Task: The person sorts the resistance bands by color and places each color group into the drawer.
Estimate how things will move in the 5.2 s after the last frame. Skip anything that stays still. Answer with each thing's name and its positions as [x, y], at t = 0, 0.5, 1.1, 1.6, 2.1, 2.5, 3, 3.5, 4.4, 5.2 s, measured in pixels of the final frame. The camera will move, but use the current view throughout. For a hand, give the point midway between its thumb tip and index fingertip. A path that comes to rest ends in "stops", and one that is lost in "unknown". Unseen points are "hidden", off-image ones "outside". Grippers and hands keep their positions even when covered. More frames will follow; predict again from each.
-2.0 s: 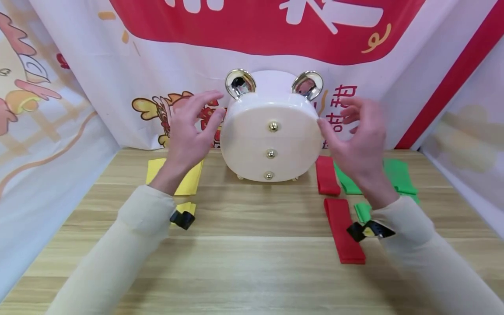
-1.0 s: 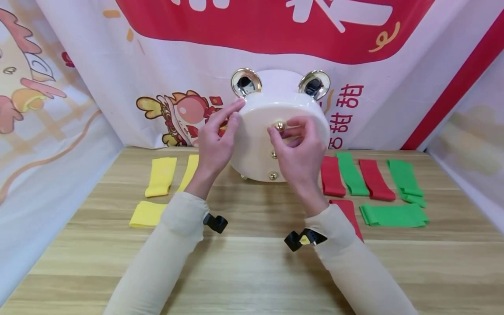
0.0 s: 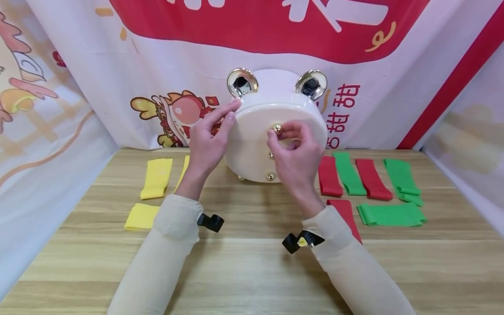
white drawer with gold knob: [276, 123] [276, 124] [278, 127] [276, 129] [276, 134] [276, 139] stops
right hand: [272, 129] [272, 131] [274, 138] [271, 144] [271, 152] [272, 160] [272, 163] [279, 164] [336, 155] [324, 187]

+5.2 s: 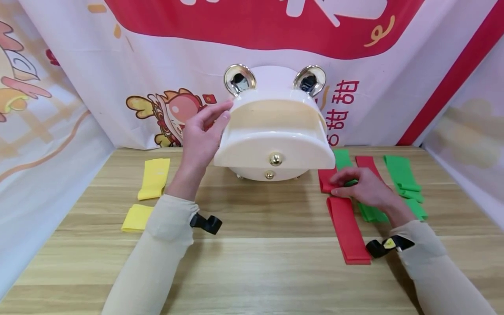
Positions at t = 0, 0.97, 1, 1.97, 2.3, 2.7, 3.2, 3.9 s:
red resistance band: [328, 179] [324, 180] [324, 180] [340, 164] [338, 167] [341, 158] [346, 133] [344, 82]
right hand: [324, 185] [322, 188] [322, 188] [345, 151] [347, 145] [348, 132] [361, 96] [372, 23]

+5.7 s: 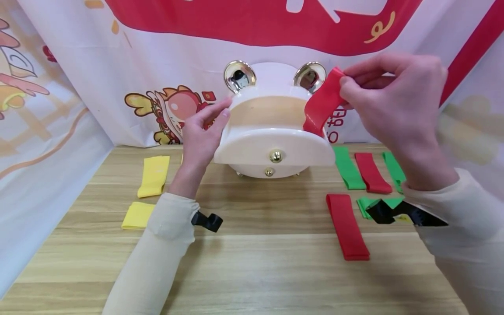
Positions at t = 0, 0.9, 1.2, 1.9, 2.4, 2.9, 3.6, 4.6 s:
red resistance band: [323, 102] [284, 115] [269, 119] [286, 124] [299, 129] stops
right hand: [336, 67] [285, 100] [265, 109] [255, 112] [287, 104] [340, 121] [376, 149] [370, 179]

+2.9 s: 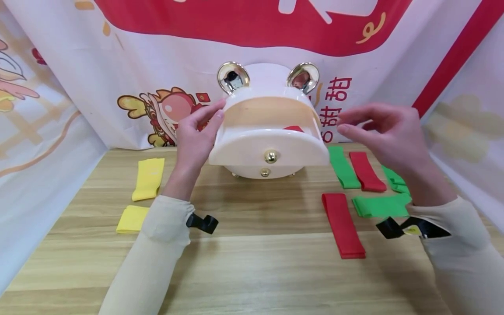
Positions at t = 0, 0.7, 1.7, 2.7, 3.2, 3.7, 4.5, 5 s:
red resistance band: [366, 171] [366, 171] [366, 171] [363, 170] [363, 167] [372, 166] [372, 161] [364, 161]
right hand: [333, 120] [370, 148] [364, 177] [362, 186] [368, 173] [378, 158] [387, 145] [378, 141]

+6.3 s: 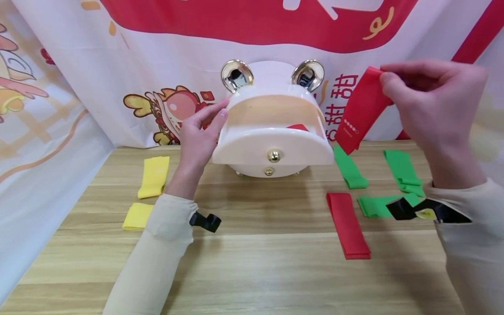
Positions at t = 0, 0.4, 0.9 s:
red resistance band: [362, 109] [358, 87] [325, 81]
right hand: [381, 63] [386, 27] [348, 25]

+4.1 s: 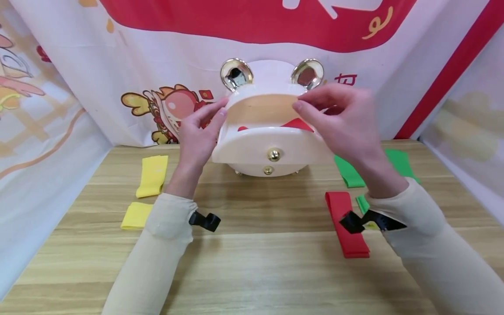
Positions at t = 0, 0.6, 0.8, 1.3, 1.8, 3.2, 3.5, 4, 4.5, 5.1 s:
red resistance band: [345, 227] [345, 227] [345, 227] [345, 227] [345, 227] [346, 228] [345, 222] [343, 206] [348, 194] [352, 169]
right hand: [291, 100] [354, 123] [353, 138] [344, 158] [334, 174] [329, 195] [331, 190] [342, 174] [352, 161] [362, 137]

